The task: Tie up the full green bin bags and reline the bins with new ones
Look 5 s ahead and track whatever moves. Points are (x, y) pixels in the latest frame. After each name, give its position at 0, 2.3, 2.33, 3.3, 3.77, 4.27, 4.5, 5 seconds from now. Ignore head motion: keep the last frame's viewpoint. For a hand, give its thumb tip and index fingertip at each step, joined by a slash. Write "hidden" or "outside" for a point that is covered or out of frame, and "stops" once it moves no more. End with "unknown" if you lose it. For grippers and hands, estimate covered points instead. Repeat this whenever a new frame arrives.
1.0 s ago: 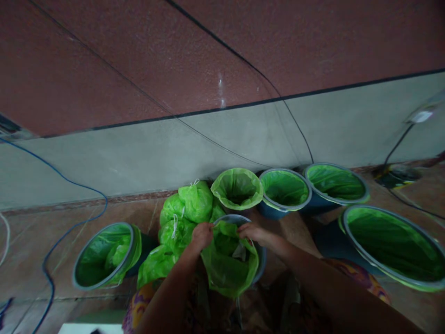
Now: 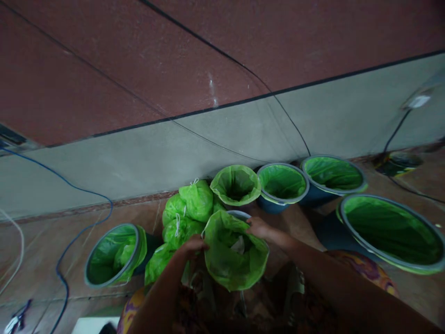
left hand: (208, 250)/(210, 248) (206, 227)/(206, 228) (206, 226)/(207, 229) (247, 224)/(249, 216) (240, 208)/(240, 221) (241, 213)/(242, 214) (239, 219)/(244, 217) (238, 219)/(241, 218)

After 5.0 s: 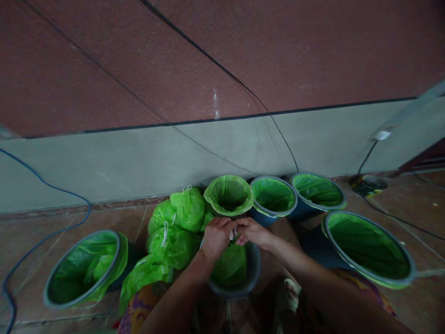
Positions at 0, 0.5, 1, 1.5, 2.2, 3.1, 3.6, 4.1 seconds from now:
left hand: (233, 230)/(235, 230) (206, 226)/(207, 231) (228, 217)/(228, 226) (232, 239)/(231, 222) (227, 228)/(225, 228) (234, 233)/(231, 241) (229, 239)/(231, 238) (223, 234)/(229, 233)

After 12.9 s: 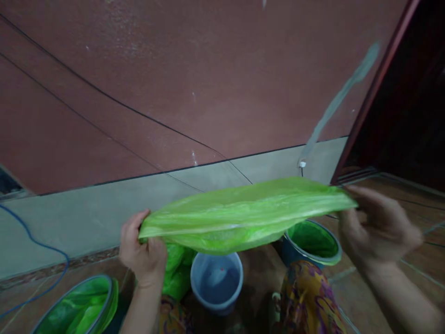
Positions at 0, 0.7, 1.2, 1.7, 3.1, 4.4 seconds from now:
empty green bin bag: (243, 217) (224, 247) (221, 263) (227, 295) outside (159, 281)
left hand: (155, 231)/(151, 213) (165, 264)/(168, 251) (174, 263)/(189, 265) (195, 281)/(199, 274) outside (44, 327)/outside
right hand: (330, 203)/(336, 188) (292, 274)/(279, 263) (250, 317)/(240, 304) outside (188, 290)/(182, 280) (230, 219)/(230, 220)

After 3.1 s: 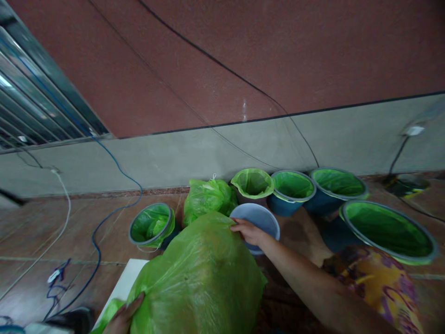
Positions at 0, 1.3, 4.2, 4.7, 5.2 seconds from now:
empty green bin bag: (200, 278) (218, 216) (255, 234) (254, 223) (259, 222)
left hand: (147, 299)/(146, 292) (142, 221)/(140, 225) (255, 232)/(250, 235) (252, 221)/(251, 217) (228, 209)/(230, 209)
right hand: (231, 230)/(224, 222) (297, 178)/(293, 180) (269, 229)/(264, 225) (261, 227)/(258, 219) (296, 232)/(291, 230)

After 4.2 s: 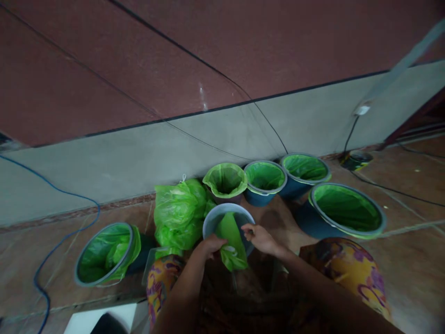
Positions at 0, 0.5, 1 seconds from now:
empty green bin bag: (232, 243) (230, 229) (235, 228)
left hand: (231, 241)/(226, 245) (227, 229)/(226, 222) (199, 219)/(203, 218)
right hand: (245, 234)/(240, 230) (237, 231)/(234, 222) (272, 232)/(267, 230)

